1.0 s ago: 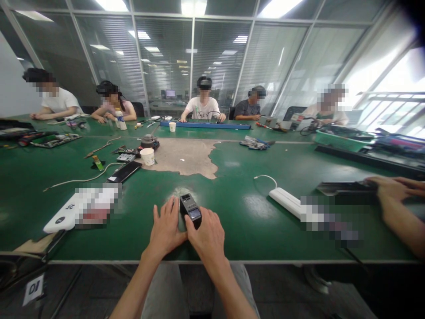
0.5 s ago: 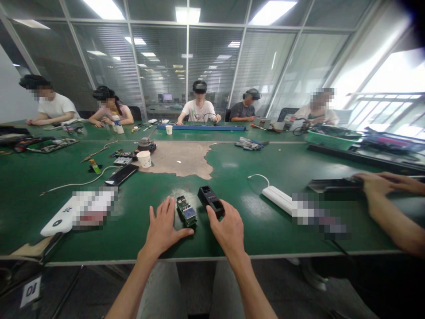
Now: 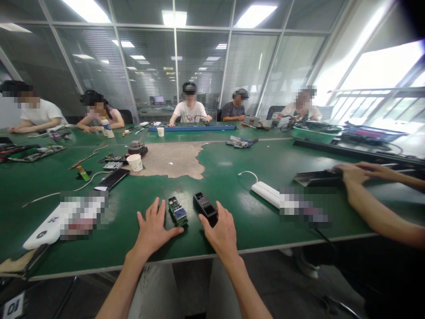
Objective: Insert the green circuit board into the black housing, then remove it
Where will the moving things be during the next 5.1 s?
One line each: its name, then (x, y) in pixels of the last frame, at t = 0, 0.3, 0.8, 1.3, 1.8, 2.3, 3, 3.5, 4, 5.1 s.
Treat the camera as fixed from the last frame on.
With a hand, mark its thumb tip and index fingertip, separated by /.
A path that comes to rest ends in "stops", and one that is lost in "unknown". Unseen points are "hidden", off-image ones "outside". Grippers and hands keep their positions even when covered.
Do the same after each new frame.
black plastic housing: (205, 208) (203, 206) (176, 204) (174, 210) (176, 204) (206, 206) (209, 211) (203, 206) (175, 205) (183, 196)
left hand: (180, 227)/(165, 202) (181, 227)/(167, 203) (177, 226)/(162, 200) (171, 225)/(161, 200) (176, 225)/(159, 198) (180, 227)/(158, 198) stops
right hand: (203, 214)/(217, 202) (203, 210)/(208, 206) (175, 208)/(182, 204) (175, 219)/(182, 214) (175, 210)/(181, 204) (207, 212)/(214, 204) (207, 216)/(221, 204) (204, 211)/(211, 205) (175, 208)/(182, 202) (184, 206)/(191, 197)

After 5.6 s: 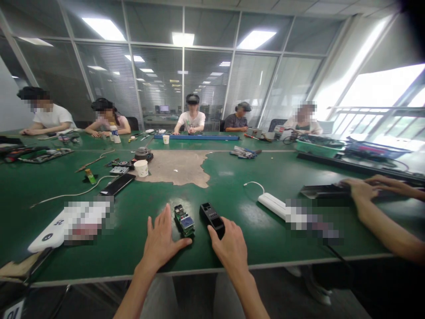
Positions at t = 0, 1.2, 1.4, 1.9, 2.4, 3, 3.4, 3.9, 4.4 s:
black plastic housing: (212, 220) (186, 214) (183, 215) (181, 218) (195, 205) (212, 222) (213, 223) (199, 209) (182, 215)
left hand: (188, 238)/(169, 205) (184, 234)/(168, 205) (182, 234)/(168, 205) (177, 233)/(168, 205) (188, 238)/(168, 205) (189, 238)/(169, 205) unknown
right hand: (213, 225)/(219, 218) (186, 222)/(192, 215) (184, 223)/(189, 217) (182, 227)/(188, 218) (198, 214)/(203, 204) (214, 226)/(220, 219) (212, 229)/(227, 215) (203, 219)/(207, 211) (183, 220)/(189, 212)

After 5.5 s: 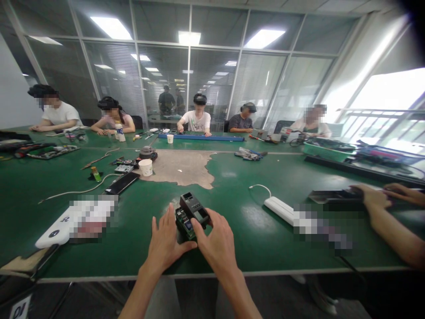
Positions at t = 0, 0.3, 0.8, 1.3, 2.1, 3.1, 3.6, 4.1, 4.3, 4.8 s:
black plastic housing: (195, 209) (217, 218) (220, 227) (213, 215) (185, 220) (190, 213) (227, 220) (222, 222) (209, 214) (186, 221)
left hand: (192, 240)/(172, 205) (194, 242)/(173, 206) (194, 241)/(174, 206) (194, 242)/(173, 205) (189, 238)/(170, 205) (192, 238)/(170, 205) (193, 240)/(173, 208) (194, 240)/(177, 211) (193, 240)/(177, 213) (189, 237)/(168, 206)
right hand: (197, 220)/(202, 211) (218, 227)/(225, 219) (221, 234)/(232, 221) (216, 224)/(220, 216) (188, 223)/(193, 214) (193, 222)/(197, 212) (227, 225)/(233, 218) (223, 229)/(230, 220) (212, 223)/(217, 215) (187, 227)/(193, 220)

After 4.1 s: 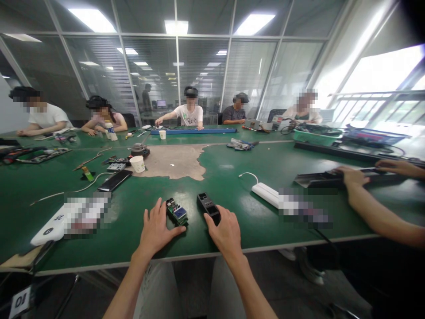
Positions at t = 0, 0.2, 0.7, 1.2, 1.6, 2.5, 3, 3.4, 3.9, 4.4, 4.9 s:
black plastic housing: (209, 208) (195, 201) (174, 210) (174, 205) (196, 205) (182, 203) (173, 212) (173, 211) (196, 205) (196, 208) (176, 206)
left hand: (183, 226)/(167, 202) (182, 227)/(167, 203) (178, 224)/(156, 197) (176, 223)/(158, 198) (183, 227)/(165, 202) (181, 229)/(161, 198) (172, 225)/(158, 198) (171, 224)/(160, 199) (183, 230)/(167, 203) (183, 230)/(168, 204) (179, 227)/(161, 198)
right hand: (209, 214)/(216, 206) (197, 209)/(202, 202) (175, 215)/(180, 209) (175, 211)/(180, 203) (197, 211)/(204, 205) (182, 210)/(187, 204) (175, 221)/(180, 217) (174, 218)/(179, 212) (197, 211)/(202, 205) (197, 214)/(203, 208) (175, 211)/(181, 208)

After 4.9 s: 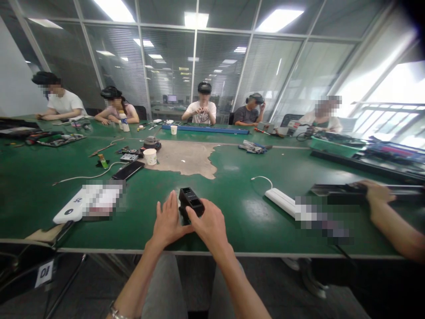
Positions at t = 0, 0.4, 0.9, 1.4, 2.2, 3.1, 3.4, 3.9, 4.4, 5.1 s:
black plastic housing: (192, 202) (188, 207) (192, 201) (209, 206) (195, 201) (192, 200) (210, 202) (211, 207) (211, 207) (192, 202)
left hand: (192, 223)/(176, 193) (184, 221)/(174, 191) (190, 222)/(177, 195) (196, 226)/(181, 200) (193, 223)/(178, 194) (190, 222)/(176, 193) (197, 227)/(180, 199) (196, 227)/(178, 196) (194, 224)/(178, 197) (190, 221)/(174, 192)
right hand: (192, 207)/(197, 204) (190, 218)/(195, 211) (192, 208)/(197, 202) (211, 212)/(216, 205) (195, 206)/(199, 203) (193, 208)/(198, 202) (211, 209)/(216, 203) (208, 216)/(223, 202) (211, 213)/(217, 206) (193, 208)/(197, 202)

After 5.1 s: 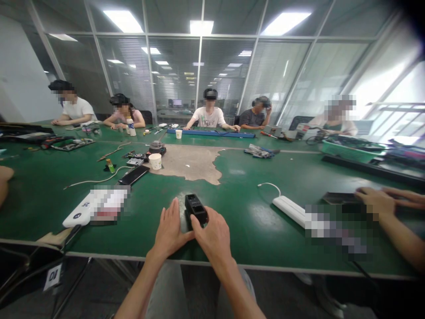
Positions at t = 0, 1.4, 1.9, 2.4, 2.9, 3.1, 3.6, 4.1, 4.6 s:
black plastic housing: (196, 210) (217, 209) (214, 213) (203, 203) (195, 210) (193, 213) (194, 211) (215, 210) (214, 214)
right hand: (197, 216)/(201, 211) (217, 213)/(223, 209) (214, 220)/(225, 209) (205, 211)/(210, 203) (196, 216)/(202, 208) (195, 222)/(199, 214) (194, 216)/(199, 213) (215, 215)/(221, 210) (213, 221)/(224, 210)

